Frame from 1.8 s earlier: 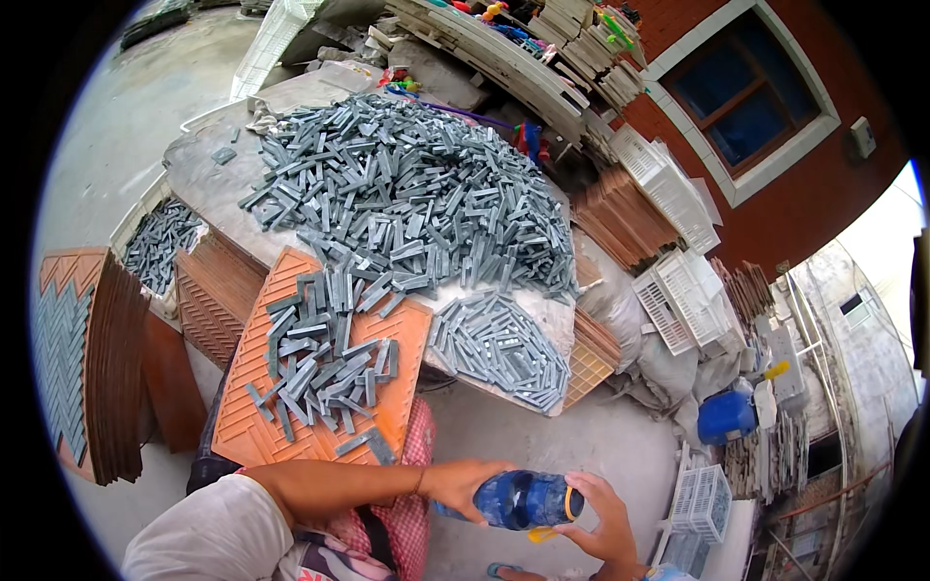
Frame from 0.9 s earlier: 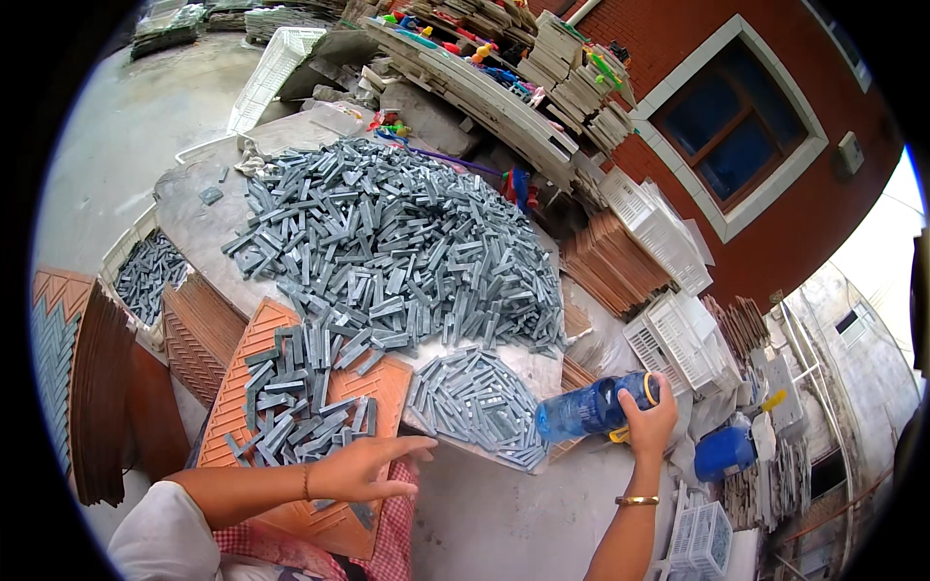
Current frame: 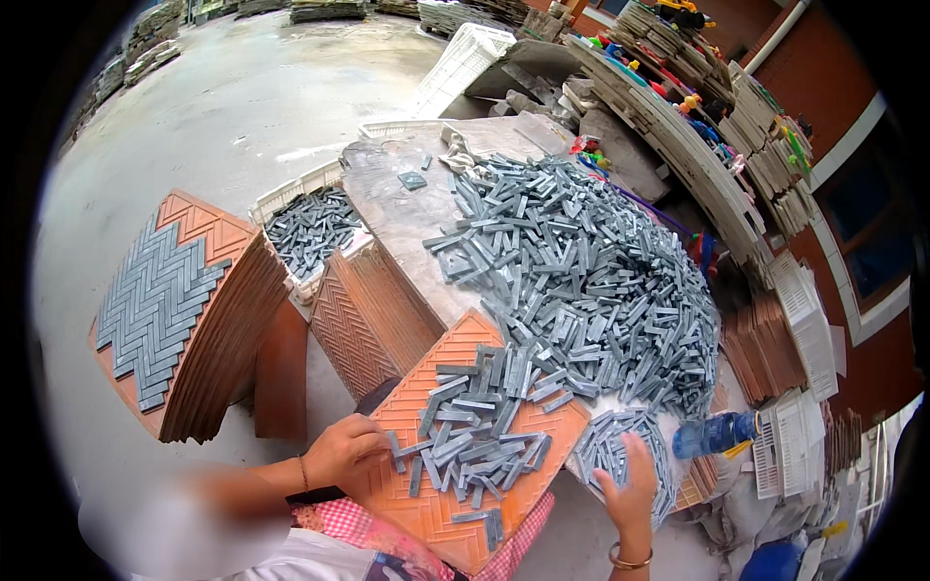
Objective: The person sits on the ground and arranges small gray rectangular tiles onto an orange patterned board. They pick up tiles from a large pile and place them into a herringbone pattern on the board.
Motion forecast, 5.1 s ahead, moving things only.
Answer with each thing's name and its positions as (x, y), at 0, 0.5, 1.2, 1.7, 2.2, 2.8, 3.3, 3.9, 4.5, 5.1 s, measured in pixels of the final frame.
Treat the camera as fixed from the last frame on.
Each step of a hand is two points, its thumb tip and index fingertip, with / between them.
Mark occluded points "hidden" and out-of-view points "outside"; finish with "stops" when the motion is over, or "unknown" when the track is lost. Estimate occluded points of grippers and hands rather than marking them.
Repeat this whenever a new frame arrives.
gray rectangular tile: hidden hidden hidden hidden (415, 475) (415, 475) (415, 475) (415, 475) (415, 475) (418, 494)
left hand: (383, 458)/(389, 444) (478, 401)/(499, 380) (443, 491)/(462, 486) (465, 495)/(483, 485) (371, 477)/(377, 462) (374, 479)/(381, 467) (375, 484)/(383, 471) (371, 479)/(373, 465) (370, 472)/(372, 458) (368, 471)/(369, 457)
right hand: (595, 474)/(625, 438) (520, 419)/(531, 408) (478, 495)/(488, 489) (494, 545)/(504, 540) (437, 530)/(448, 521) (438, 510)/(452, 502) (437, 513)/(450, 510) (438, 502)/(452, 499) (410, 490)/(429, 482) (436, 504)/(439, 492)

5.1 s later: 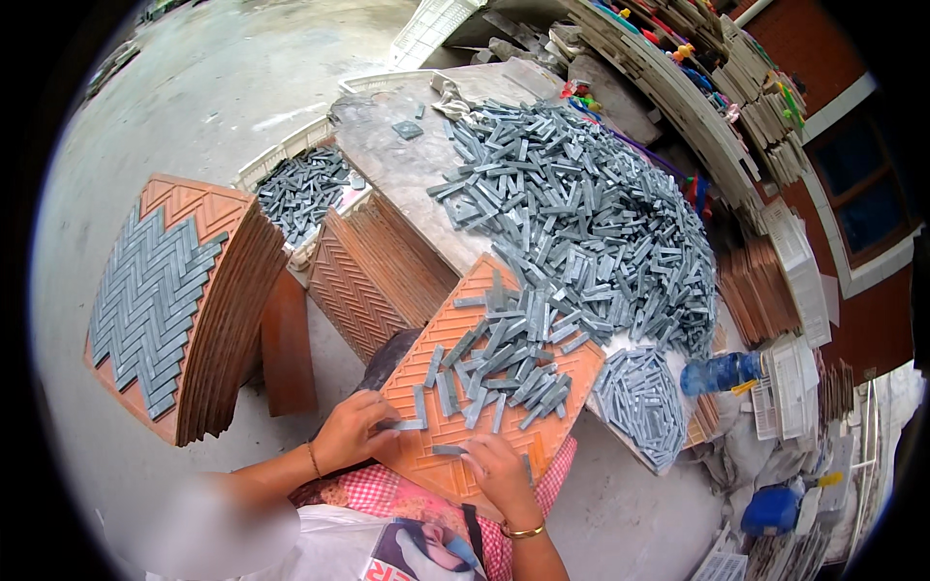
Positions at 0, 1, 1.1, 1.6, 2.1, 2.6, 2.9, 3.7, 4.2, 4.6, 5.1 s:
gray rectangular tile: (407, 424) (392, 413) (386, 410) (390, 410) (385, 409) (390, 414) (404, 405) stops
gray rectangular tile: (420, 404) (420, 404) (420, 406) (422, 413) (423, 420) stops
left hand: (394, 435)/(394, 420) (381, 423)/(380, 410) (376, 420)/(374, 407) (380, 421)/(378, 408) (376, 420)/(373, 405) (380, 423)/(378, 409) (392, 417)/(392, 401) (385, 409)/(389, 394) (380, 406)/(389, 392) (382, 413)/(396, 397) (388, 421)/(391, 402)
right hand: (465, 458)/(466, 446) (428, 435)/(439, 422) (415, 424)/(427, 411) (430, 428)/(434, 419) (424, 422)/(426, 399) (439, 426)/(443, 399) (457, 447)/(460, 433) (462, 460)/(468, 447) (461, 459)/(466, 449) (438, 414)/(450, 400) (464, 418)/(471, 410)

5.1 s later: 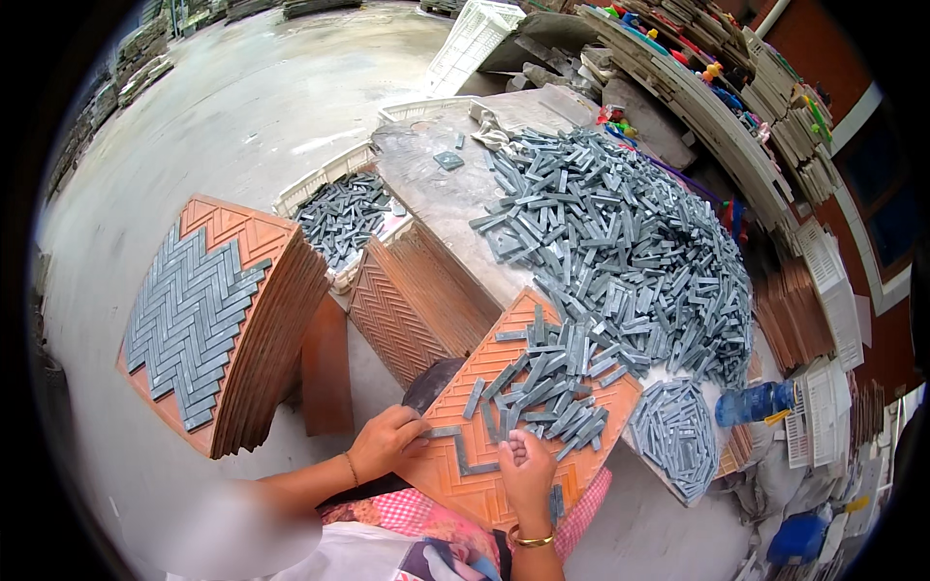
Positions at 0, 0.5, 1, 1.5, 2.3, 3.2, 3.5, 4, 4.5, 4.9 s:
gray rectangular tile: (504, 424) (521, 430) (450, 445) (446, 431) (445, 431) (438, 429) stops
gray rectangular tile: (488, 420) (488, 420) (488, 420) (488, 420) (470, 439) stops
gray rectangular tile: (474, 398) (474, 398) (474, 398) (474, 398) (474, 398) (462, 392) (450, 409) (449, 419) stops
gray rectangular tile: hidden hidden hidden hidden (518, 437) (518, 437) (518, 437) (518, 437) (509, 442) (496, 426)
left hand: (425, 447)/(429, 428) (400, 250)/(382, 210) (427, 441)/(439, 431) (429, 439)/(426, 430) (426, 428)/(429, 420) (449, 396)/(449, 398) (431, 406)/(437, 403) (432, 419)/(441, 413) stops
right hand: (501, 447)/(508, 439) (522, 445)/(521, 434) (463, 449)/(461, 434) (488, 449)/(498, 435) (468, 453)/(480, 457) (489, 456)/(494, 453) (490, 458)/(494, 455) (500, 452)/(505, 445) (520, 452)/(515, 438) (489, 440)/(499, 431)

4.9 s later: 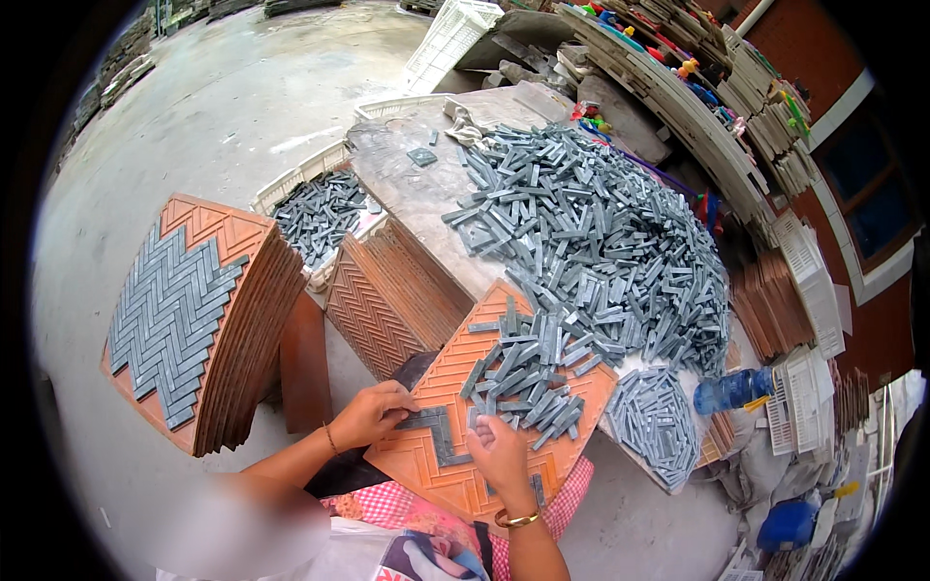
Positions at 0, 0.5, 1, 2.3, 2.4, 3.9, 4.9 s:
gray rectangular tile: (472, 418) (463, 429) (455, 424) (451, 428) (451, 428) hidden hidden
gray rectangular tile: hidden hidden hidden (508, 428) (509, 428) (504, 434) (475, 449)
right hand: (466, 433)/(476, 424) (465, 429)/(460, 423) (456, 427)/(462, 419) (494, 448)/(497, 444) (494, 449)/(497, 445) (509, 438)/(504, 428) (490, 449)/(490, 442)

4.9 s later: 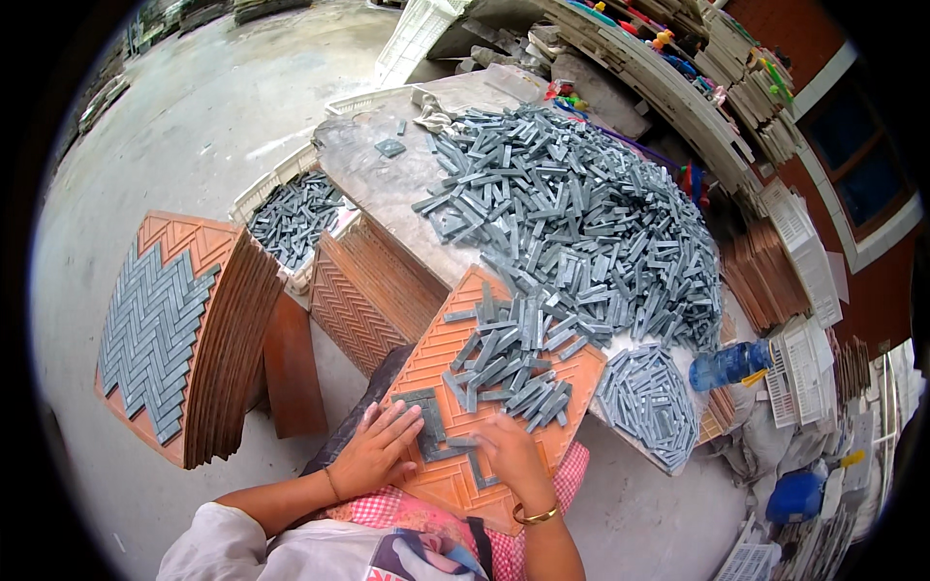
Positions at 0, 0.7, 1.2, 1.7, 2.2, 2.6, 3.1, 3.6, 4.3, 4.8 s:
gray rectangular tile: hidden hidden (490, 428) (489, 450) (474, 456) hidden hidden hidden hidden hidden
gray rectangular tile: hidden hidden hidden hidden hidden hidden hidden hidden (525, 422) (511, 443)
left hand: (412, 469)/(420, 423) (427, 462)/(442, 430) (433, 468)/(448, 442) (432, 465)/(447, 442) (459, 468)/(467, 433) (399, 388)/(405, 393) (355, 332)/(370, 336) (413, 424)/(419, 416) (458, 473)/(481, 443) (457, 485)/(482, 450)
right hand: (477, 441)/(477, 433) (475, 441)/(473, 434) (501, 439)/(512, 430) (487, 464)/(500, 453) (482, 471)/(491, 459) (474, 481)/(489, 465) (511, 410)/(529, 401) (477, 473)/(489, 461) (512, 434)/(524, 432) (511, 457)/(515, 448)

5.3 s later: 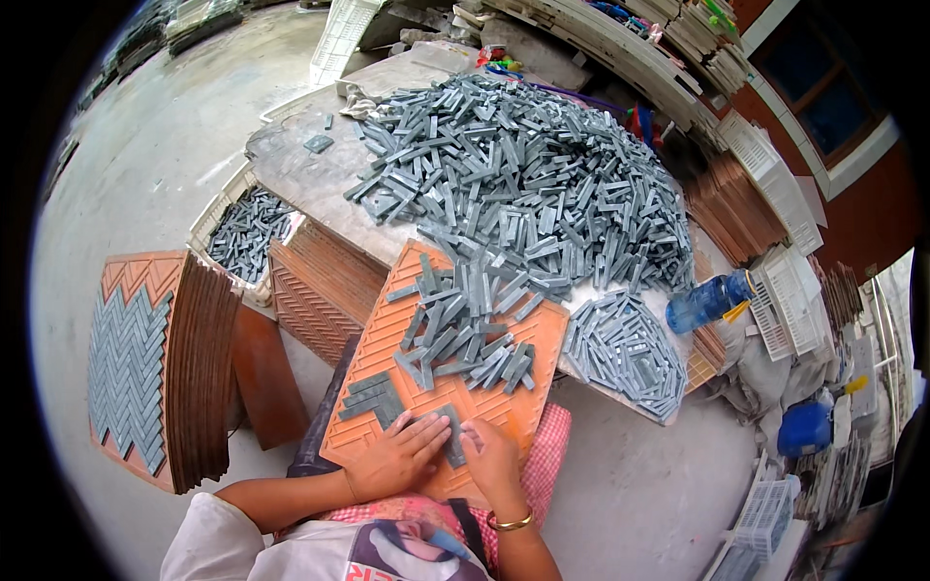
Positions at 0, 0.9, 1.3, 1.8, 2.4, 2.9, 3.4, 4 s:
gray rectangular tile: hidden (491, 391) (483, 441) (482, 438) hidden hidden hidden hidden
gray rectangular tile: hidden hidden hidden hidden (503, 372) (499, 369) (500, 439) (504, 441)
left hand: (430, 470)/(445, 432) (437, 473)/(458, 434) (441, 472)/(460, 437) (440, 478)/(462, 451) (448, 465)/(476, 423) (451, 464)/(475, 418) (463, 479)/(482, 440) (468, 482)/(488, 438)
right hand: (462, 436)/(465, 426) (488, 407)/(498, 394) (501, 442)/(498, 432) (508, 426)/(511, 415) (507, 392)/(517, 381) (522, 385)/(525, 386) (517, 448)/(517, 444) (518, 431)/(523, 424)

